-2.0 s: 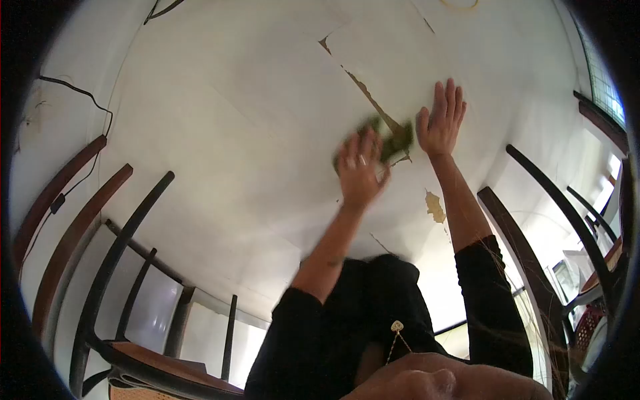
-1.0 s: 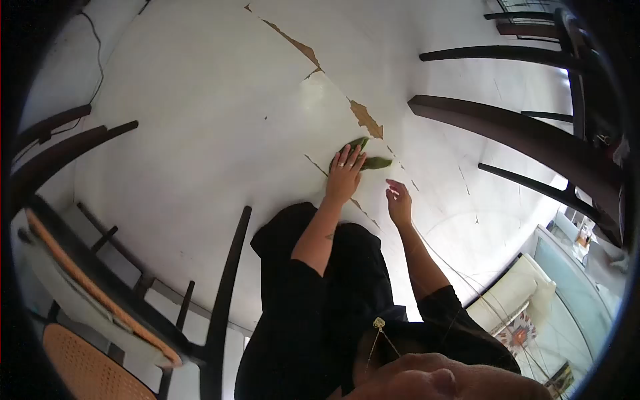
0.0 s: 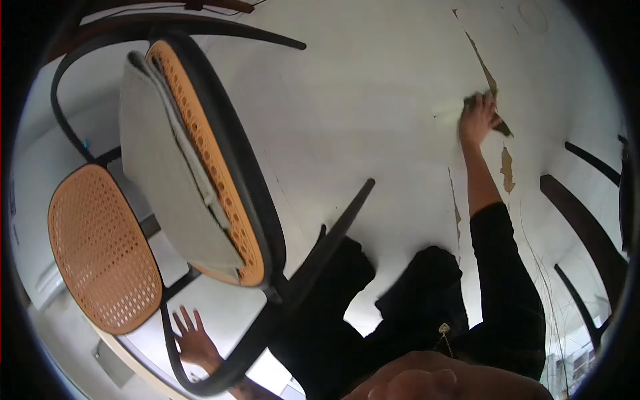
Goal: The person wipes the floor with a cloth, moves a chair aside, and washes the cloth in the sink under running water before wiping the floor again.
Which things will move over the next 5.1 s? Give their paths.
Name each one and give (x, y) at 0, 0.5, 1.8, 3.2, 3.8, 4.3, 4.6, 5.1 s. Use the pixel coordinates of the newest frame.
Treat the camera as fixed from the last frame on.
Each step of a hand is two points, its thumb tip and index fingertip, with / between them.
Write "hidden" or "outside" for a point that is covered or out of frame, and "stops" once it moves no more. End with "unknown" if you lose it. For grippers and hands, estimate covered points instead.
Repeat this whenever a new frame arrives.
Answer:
dark green cloth: (487, 113) (376, 139) (481, 327) (399, 371) (86, 372) (99, 356) (109, 349) (99, 320)
black chair with orange cane back and grey seat cover: (195, 170) (196, 163) (289, 294) hidden hidden hidden hidden hidden
left hand: (164, 343)/(163, 319) (162, 341)/(160, 315) (194, 373)/(185, 356) (204, 298)/(205, 278) (90, 379)/(88, 362) (99, 360)/(103, 358) (104, 347)/(104, 342) (100, 325)/(98, 319)
right hand: (464, 103)/(477, 90) (377, 158)/(370, 148) (472, 330)/(496, 302) (389, 366)/(396, 350) (80, 367)/(77, 360) (92, 350)/(91, 347) (84, 331)/(86, 327) (90, 324)/(94, 320)

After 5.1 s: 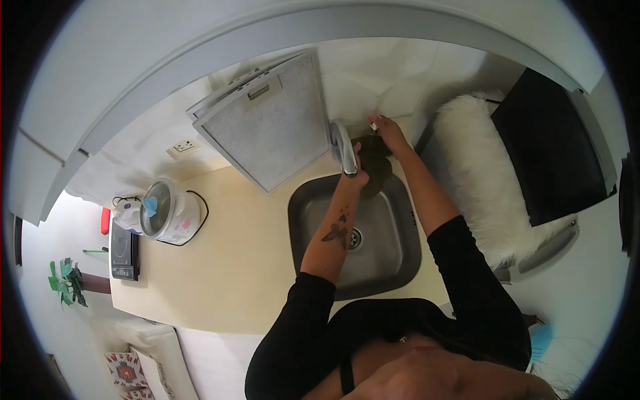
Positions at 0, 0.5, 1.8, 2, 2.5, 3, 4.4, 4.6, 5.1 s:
dark green cloth: (373, 163) (374, 164) (343, 203) (348, 215) (347, 217) (359, 243) (351, 216) (349, 197) (355, 224)
left hand: (359, 143)/(368, 144) (357, 143)/(369, 140) (332, 188)/(335, 185) (337, 197)/(343, 199) (327, 197)/(334, 197) (348, 199)/(355, 202) (361, 208)/(356, 205) (342, 189)/(344, 189) (345, 204)/(354, 211)
right hand: (372, 117)/(367, 120) (372, 116)/(368, 117) (349, 197)/(351, 197) (349, 194)/(344, 199) (359, 202)/(359, 208) (353, 198)/(358, 201) (365, 203)/(368, 196) (358, 214)/(363, 207) (353, 203)/(355, 206)

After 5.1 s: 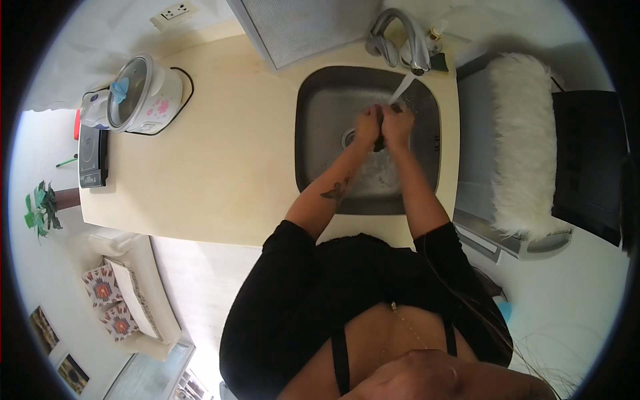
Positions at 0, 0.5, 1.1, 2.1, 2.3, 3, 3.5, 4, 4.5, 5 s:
dark green cloth: (379, 130) (379, 125) (354, 125) (362, 111) (376, 119) (387, 142) (380, 136) (374, 130) (369, 130) (383, 125)
left hand: (374, 104)/(380, 115) (388, 120)/(384, 111) (361, 109)/(369, 115) (348, 92)/(342, 90) (358, 130)/(351, 111) (373, 132)/(384, 117) (373, 155)/(368, 148) (367, 116)/(366, 121) (385, 114)/(380, 108) (386, 134)/(378, 121)
right hand: (385, 105)/(385, 109) (388, 101)/(385, 108) (360, 112)/(362, 112) (384, 122)/(383, 112) (384, 120)/(383, 108) (371, 139)/(369, 121) (369, 145)/(367, 135) (374, 148)/(378, 114) (382, 123)/(383, 114) (394, 113)/(396, 111)

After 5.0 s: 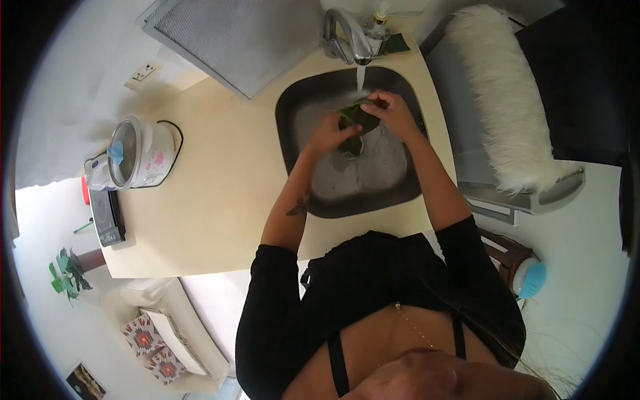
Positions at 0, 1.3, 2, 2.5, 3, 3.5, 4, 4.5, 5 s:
dark green cloth: (357, 122) (390, 57) (389, 91) (362, 133) (363, 124) (357, 117) (354, 124) (350, 115) (369, 128)
left hand: (362, 129)/(353, 119) (362, 36)/(375, 30) (375, 70)/(379, 66) (339, 101)/(349, 101) (362, 102)/(359, 99) (334, 108)/(342, 110) (349, 103)/(353, 111) (350, 125)/(347, 112) (358, 121)/(367, 100)
right hand: (363, 107)/(365, 105) (378, 6)/(372, 17) (403, 30)/(400, 22) (342, 104)/(344, 103) (370, 98)/(378, 95) (341, 112)/(343, 109) (366, 107)/(368, 109) (352, 119)/(355, 113) (362, 120)/(352, 120)

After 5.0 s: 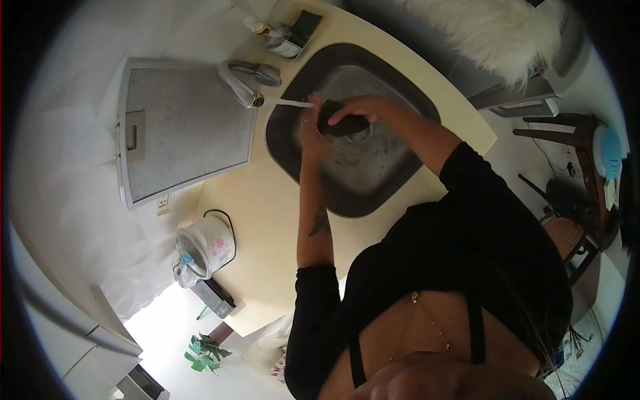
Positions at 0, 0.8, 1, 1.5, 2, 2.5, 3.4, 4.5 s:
dark green cloth: (341, 119) (351, 148) (354, 147) (376, 121) (366, 145) (354, 172) (438, 167) (501, 193)
left hand: (328, 121)/(318, 98) (357, 145)/(355, 148) (351, 139)/(353, 143) (288, 77)/(293, 82) (360, 146)/(353, 138) (367, 167)/(363, 169) (368, 170)/(349, 162) (405, 208)/(382, 193)
right hand: (326, 121)/(325, 121) (346, 136)/(342, 133) (356, 133)/(348, 127) (382, 133)/(383, 131) (348, 146)/(349, 146) (352, 150)/(346, 144) (436, 189)/(428, 153) (506, 194)/(506, 196)

